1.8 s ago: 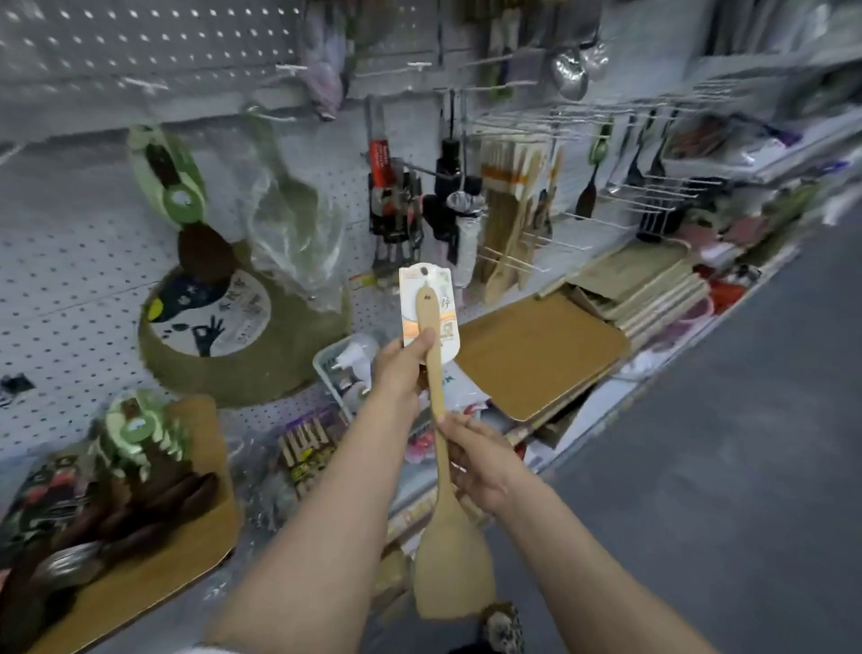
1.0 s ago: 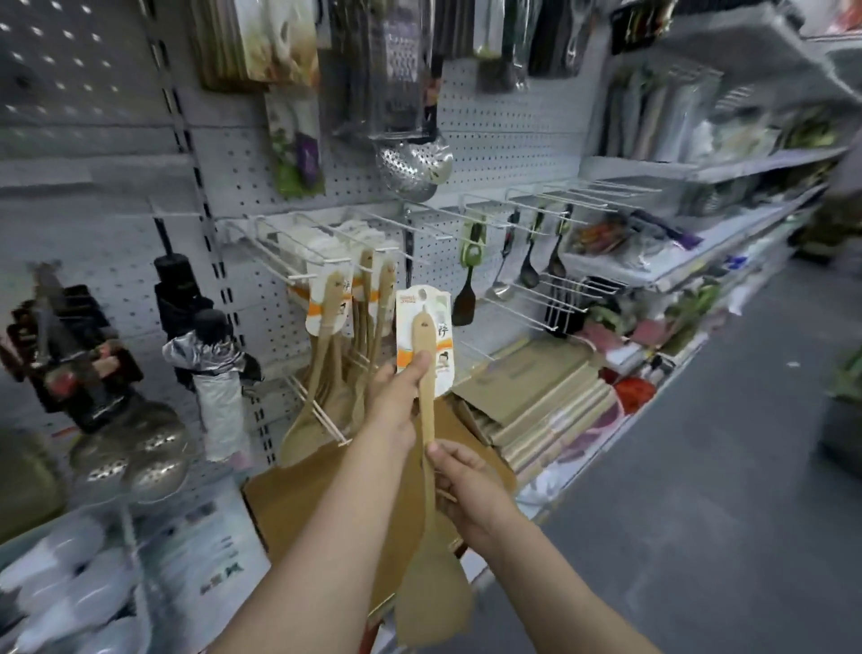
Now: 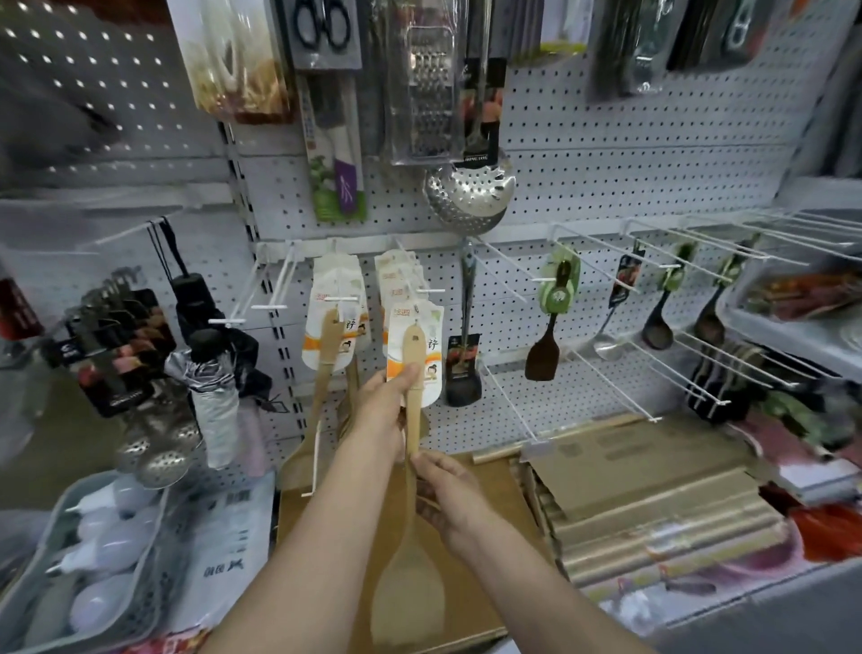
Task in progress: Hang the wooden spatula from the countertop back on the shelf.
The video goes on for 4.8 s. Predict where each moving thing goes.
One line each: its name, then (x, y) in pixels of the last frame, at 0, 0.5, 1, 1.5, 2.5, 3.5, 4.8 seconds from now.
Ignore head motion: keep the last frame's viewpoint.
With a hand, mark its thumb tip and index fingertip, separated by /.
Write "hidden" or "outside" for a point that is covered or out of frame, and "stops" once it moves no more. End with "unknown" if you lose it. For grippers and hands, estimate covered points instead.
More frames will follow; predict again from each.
wooden spatula with white and orange label: (412, 475) (394, 413) (396, 393) (396, 384) stops
left hand: (419, 368)/(410, 370) (404, 340)/(402, 345) (389, 381)/(392, 390) (258, 557)/(270, 561) outside outside outside
right hand: (406, 459)/(405, 460) (391, 407)/(386, 411) (406, 401)/(397, 405) (302, 549)/(306, 540) outside outside outside

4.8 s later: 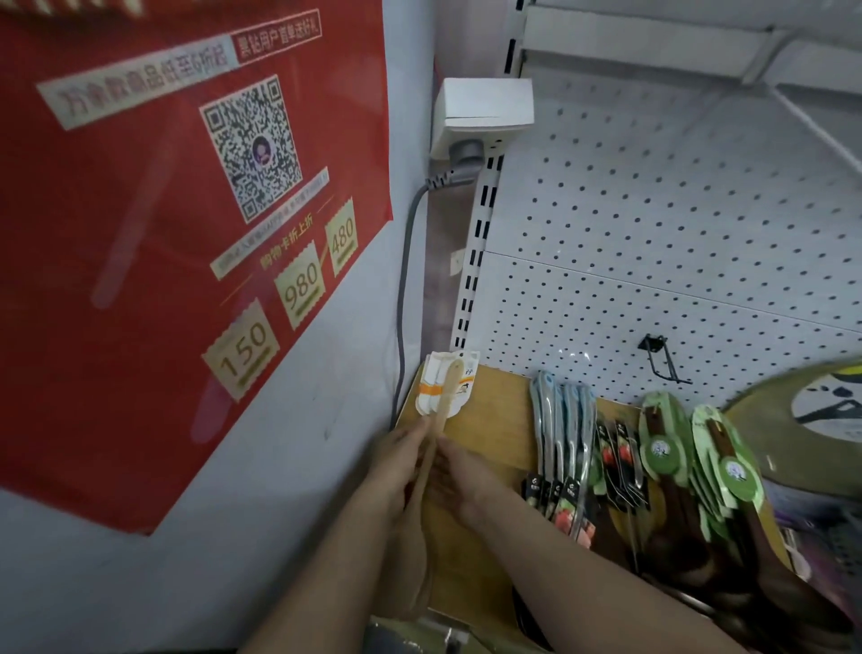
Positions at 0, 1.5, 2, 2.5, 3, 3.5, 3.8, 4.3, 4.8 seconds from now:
wooden spatula with white and orange label: (423, 472) outside outside outside outside hidden hidden outside outside
left hand: (432, 419)/(444, 431) outside outside outside outside unknown
right hand: (437, 438)/(418, 447) outside outside outside outside outside outside outside outside

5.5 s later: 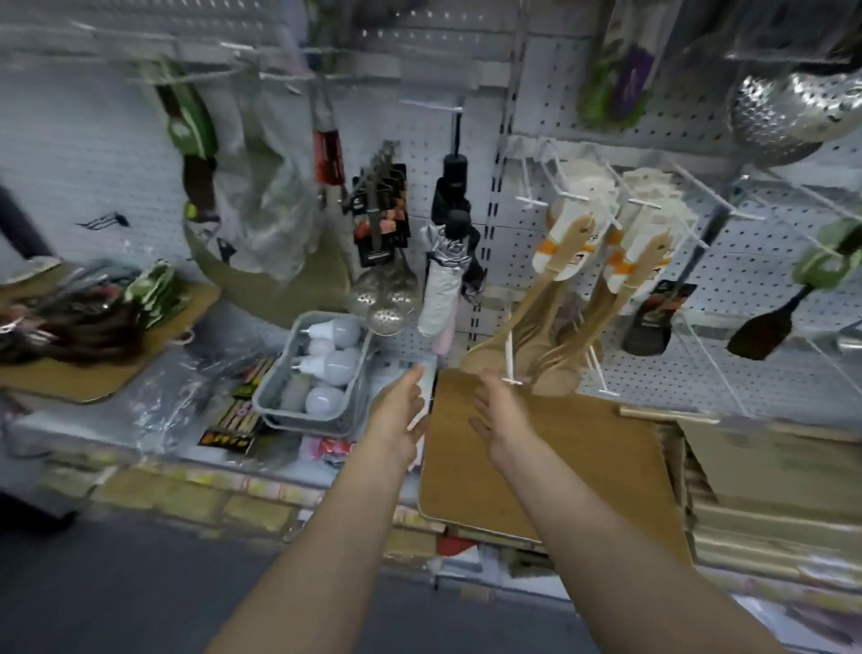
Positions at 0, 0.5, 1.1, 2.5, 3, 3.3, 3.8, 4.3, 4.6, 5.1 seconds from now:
wooden spatula with white and orange label: outside outside outside outside outside outside outside outside (30, 373) (186, 446)
left hand: (428, 367)/(425, 377) (96, 382)/(113, 387) outside outside outside outside outside outside (10, 293)/(20, 297) (199, 355)/(196, 359)
right hand: (470, 372)/(473, 377) (159, 366)/(180, 376) outside outside outside outside outside outside outside (147, 443)/(148, 441)

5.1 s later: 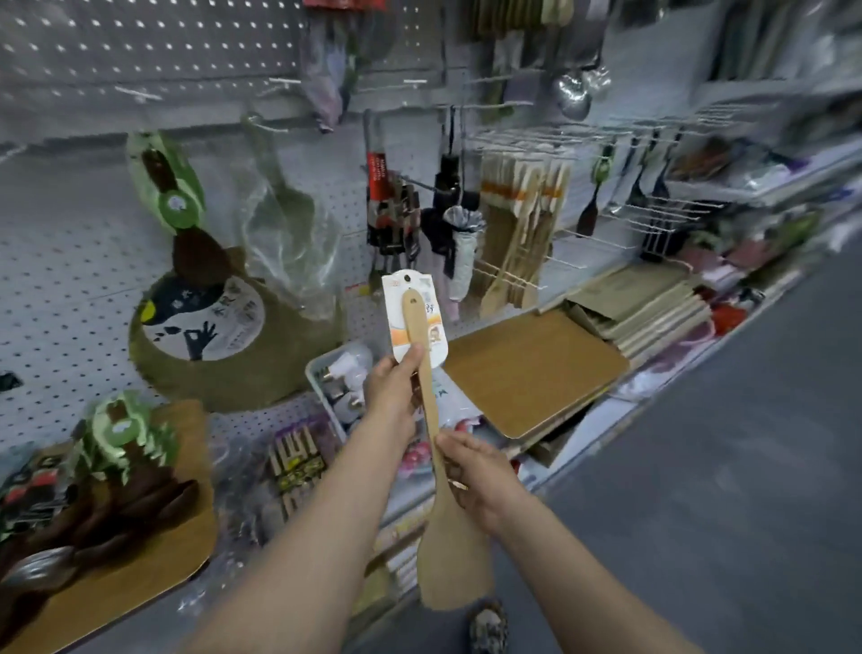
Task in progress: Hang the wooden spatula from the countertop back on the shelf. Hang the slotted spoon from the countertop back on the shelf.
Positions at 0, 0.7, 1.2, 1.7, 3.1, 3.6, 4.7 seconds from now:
wooden spatula with white and orange label: (435, 442) (582, 298) (620, 264) (608, 261) (551, 233) (551, 233) hidden
left hand: (421, 350)/(421, 355) (589, 226)/(586, 230) (624, 200)/(620, 204) (610, 198)/(604, 204) (582, 235)/(575, 244) (486, 297)/(479, 306) outside
right hand: (434, 441)/(430, 443) (584, 288)/(578, 288) (628, 258)/(620, 260) (623, 249)/(611, 253) (600, 238)/(596, 241) (513, 288)/(510, 291) outside

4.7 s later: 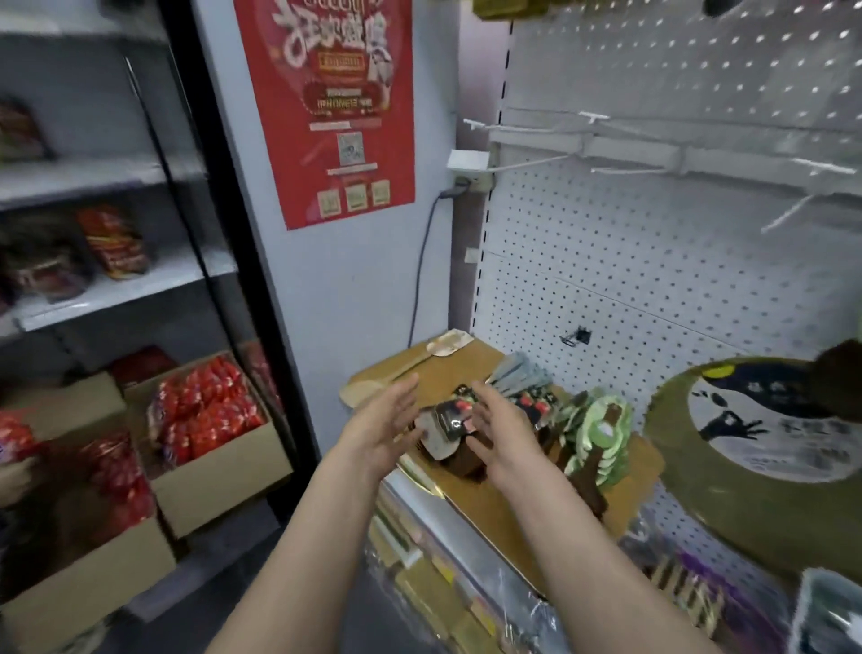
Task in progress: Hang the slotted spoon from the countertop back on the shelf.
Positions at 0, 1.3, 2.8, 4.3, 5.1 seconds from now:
wooden spatula with white and orange label: (403, 369) (403, 364) (458, 445) hidden hidden
left hand: (423, 377)/(420, 383) (417, 335)/(420, 344) (487, 356)/(487, 365) unknown
right hand: (466, 385)/(468, 392) (421, 347)/(410, 350) (453, 419)/(455, 410) unknown

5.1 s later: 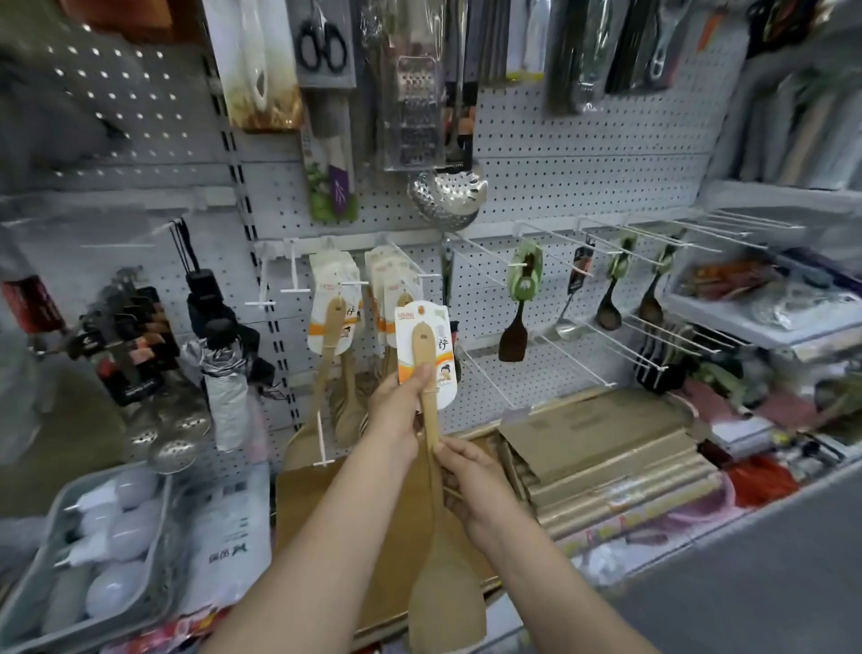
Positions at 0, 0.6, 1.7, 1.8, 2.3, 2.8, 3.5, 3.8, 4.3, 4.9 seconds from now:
wooden spatula with white and orange label: (435, 475) (425, 440) (396, 375) (395, 373) (395, 373) (395, 373) hidden hidden hidden hidden
left hand: (433, 367)/(432, 366) (425, 352)/(425, 353) (397, 339)/(385, 347) (390, 351)/(377, 363) (355, 445)/(352, 451) (184, 515)/(191, 517) outside outside outside outside
right hand: (429, 450)/(428, 443) (421, 424)/(419, 417) (409, 403)/(409, 395) (415, 407)/(415, 401) (385, 452)/(387, 448) (227, 501)/(239, 501) outside outside outside outside

